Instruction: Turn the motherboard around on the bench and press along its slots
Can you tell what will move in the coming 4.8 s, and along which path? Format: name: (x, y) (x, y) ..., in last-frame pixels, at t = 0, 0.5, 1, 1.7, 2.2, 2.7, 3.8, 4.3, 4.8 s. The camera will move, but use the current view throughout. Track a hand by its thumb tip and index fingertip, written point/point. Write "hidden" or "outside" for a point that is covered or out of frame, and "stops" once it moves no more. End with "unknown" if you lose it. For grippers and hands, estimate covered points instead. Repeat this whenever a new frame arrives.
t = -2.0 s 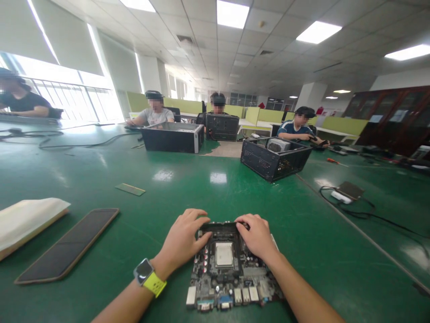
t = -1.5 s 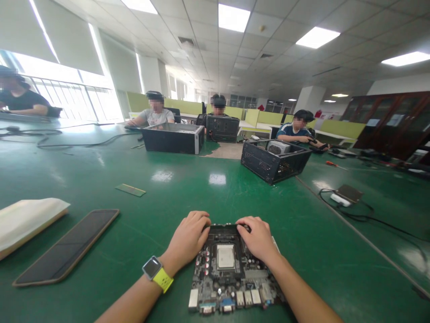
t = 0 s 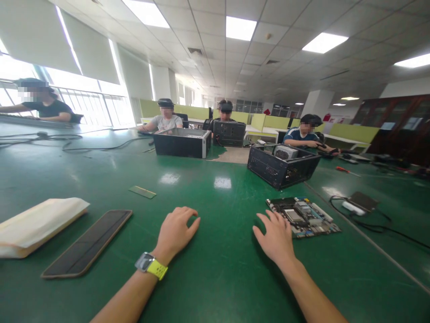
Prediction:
black motherboard: (302, 216) (302, 216) (302, 216) (306, 215) (304, 221) (260, 261) (254, 266) stops
smartphone in tan case: (91, 242) (92, 241) (198, 241) (111, 240) (104, 243) stops
green RAM stick: (142, 192) (142, 192) (142, 192) (142, 192) (142, 192) (142, 192) (183, 213) (201, 206) (234, 223)
green RAM stick: (282, 200) (282, 200) (282, 200) (282, 200) (282, 200) (282, 200) (234, 230) (254, 209) (263, 211)
left hand: (197, 218)/(196, 217) (131, 215)/(116, 209) (208, 229)/(202, 203) (142, 215)/(131, 202) (150, 209)/(138, 198) (170, 202)/(163, 201) (171, 223)/(176, 212) (192, 217)/(190, 217) (222, 228)/(224, 230)
right hand: (259, 226)/(260, 215) (251, 229)/(252, 219) (235, 237)/(233, 232) (271, 221)/(274, 214) (275, 219)/(280, 214) (234, 246)/(231, 245) (254, 234)/(250, 226) (269, 213)/(269, 220) (262, 216)/(258, 209)

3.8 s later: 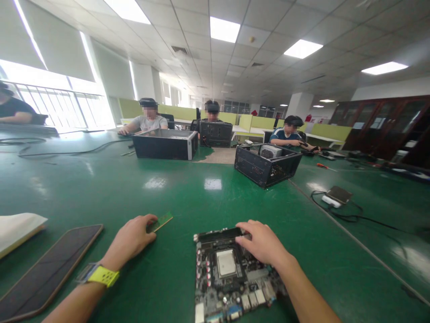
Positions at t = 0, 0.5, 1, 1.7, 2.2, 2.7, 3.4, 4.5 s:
green RAM stick: (161, 222) (178, 213) (211, 230) (231, 225) (230, 227) stops
green RAM stick: (219, 234) (239, 211) (246, 213) stops
left hand: (151, 233)/(156, 220) (173, 224)/(171, 225) (205, 234)/(208, 236) (213, 223)/(219, 221) (213, 226)/(218, 226) (211, 228)/(219, 224) stops
right hand: (239, 237)/(236, 229) (254, 214)/(254, 221) (246, 217)/(243, 210) (249, 228)/(244, 230) (247, 229)/(241, 229) (245, 231)/(238, 229) (244, 233)/(236, 232) (251, 217)/(248, 218)

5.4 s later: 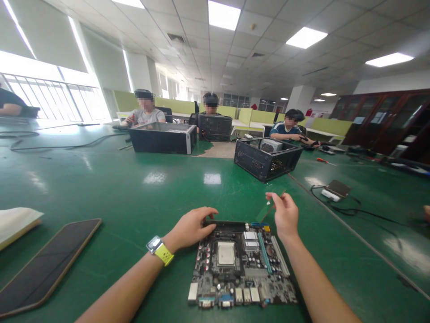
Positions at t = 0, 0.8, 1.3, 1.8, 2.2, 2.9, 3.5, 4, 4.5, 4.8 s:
black motherboard: (240, 263) (239, 264) (238, 264) (240, 261) (240, 260) (272, 209) stops
green RAM stick: (227, 223) (227, 223) (227, 223) (227, 223) (227, 223) (227, 223) (227, 223) (227, 223) (258, 190) (227, 175)
green RAM stick: (263, 214) (247, 227) (238, 242) (200, 297) (200, 299) (254, 221) (248, 219) stops
left hand: (213, 226)/(219, 214) (201, 234)/(203, 232) (202, 235)/(208, 231) (203, 234)/(209, 230) (204, 232)/(209, 230) (203, 233)/(208, 229) (206, 234)/(212, 230) (217, 219)/(222, 212) (248, 200)/(248, 191) (220, 182)/(221, 172)
right hand: (275, 194)/(271, 198) (240, 233)/(245, 236) (231, 249)/(235, 250) (190, 318)/(202, 288) (193, 317)/(202, 296) (257, 226)/(250, 217) (248, 223)/(249, 221) stops

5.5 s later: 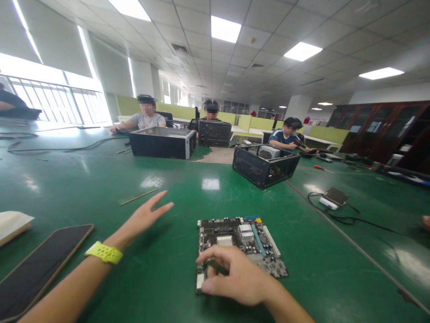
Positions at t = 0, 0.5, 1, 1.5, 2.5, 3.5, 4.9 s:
black motherboard: (239, 250) (235, 254) (238, 270) stops
green RAM stick: (217, 266) (256, 229) (244, 221) (224, 223) (223, 232) stops
left hand: (170, 203)/(166, 192) (210, 233)/(215, 215) (209, 245)/(218, 223) (207, 227)/(209, 228) (204, 231)/(206, 234) stops
right hand: (206, 294)/(200, 267) (251, 220)/(246, 216) (245, 216)/(244, 215) (239, 226)/(238, 226) (243, 230)/(240, 231) stops

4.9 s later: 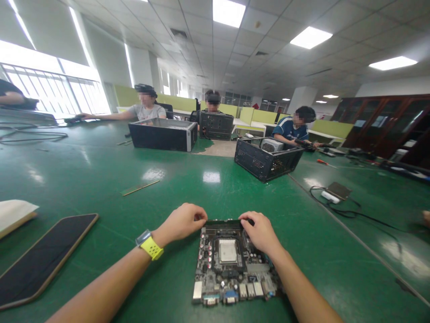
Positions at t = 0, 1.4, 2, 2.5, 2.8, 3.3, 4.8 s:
black motherboard: (239, 260) (251, 242) (283, 209) (243, 248) (240, 254) (235, 267) (274, 218)
green RAM stick: (224, 223) (233, 212) (233, 212) (233, 213) (230, 217) (221, 226) (256, 196)
left hand: (206, 221)/(206, 225) (200, 208)/(196, 218) (199, 209)/(196, 218) (213, 230)/(219, 206) (212, 237)/(219, 205) (203, 226)/(206, 228) (177, 216)/(174, 208)
right hand: (244, 221)/(239, 220) (202, 264)/(210, 231) (256, 213)/(262, 216) (246, 215)/(247, 205) (244, 221)/(240, 218) (236, 226)/(231, 225) (241, 223)/(245, 213)

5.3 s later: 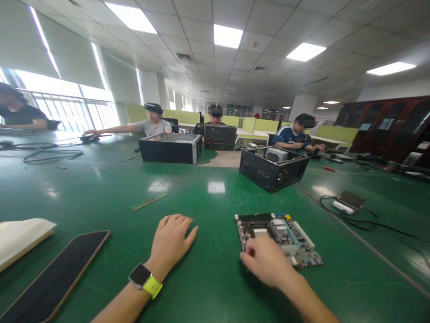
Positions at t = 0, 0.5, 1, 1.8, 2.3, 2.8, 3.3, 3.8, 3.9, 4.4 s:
black motherboard: (276, 240) (246, 275) (246, 275) (259, 252) (281, 220) (246, 274) (245, 274) (252, 264) (259, 246) (280, 211)
green RAM stick: (254, 216) (229, 236) (231, 235) (239, 222) (239, 222) (227, 235) (229, 234) stops
left hand: (196, 228)/(194, 225) (213, 250)/(214, 245) (212, 249)/(218, 239) (201, 234)/(201, 231) (205, 235)/(206, 233) (213, 253)/(214, 247) (211, 250)/(215, 243) (203, 236)/(205, 235) stops
right hand: (243, 255)/(247, 265) (249, 234)/(244, 231) (249, 233)/(245, 235) (216, 276)/(219, 247) (255, 233)/(258, 232) (243, 238)/(240, 224) (244, 235)/(242, 224) (200, 298)/(206, 265) (218, 269)/(220, 247) (256, 226)/(262, 220)

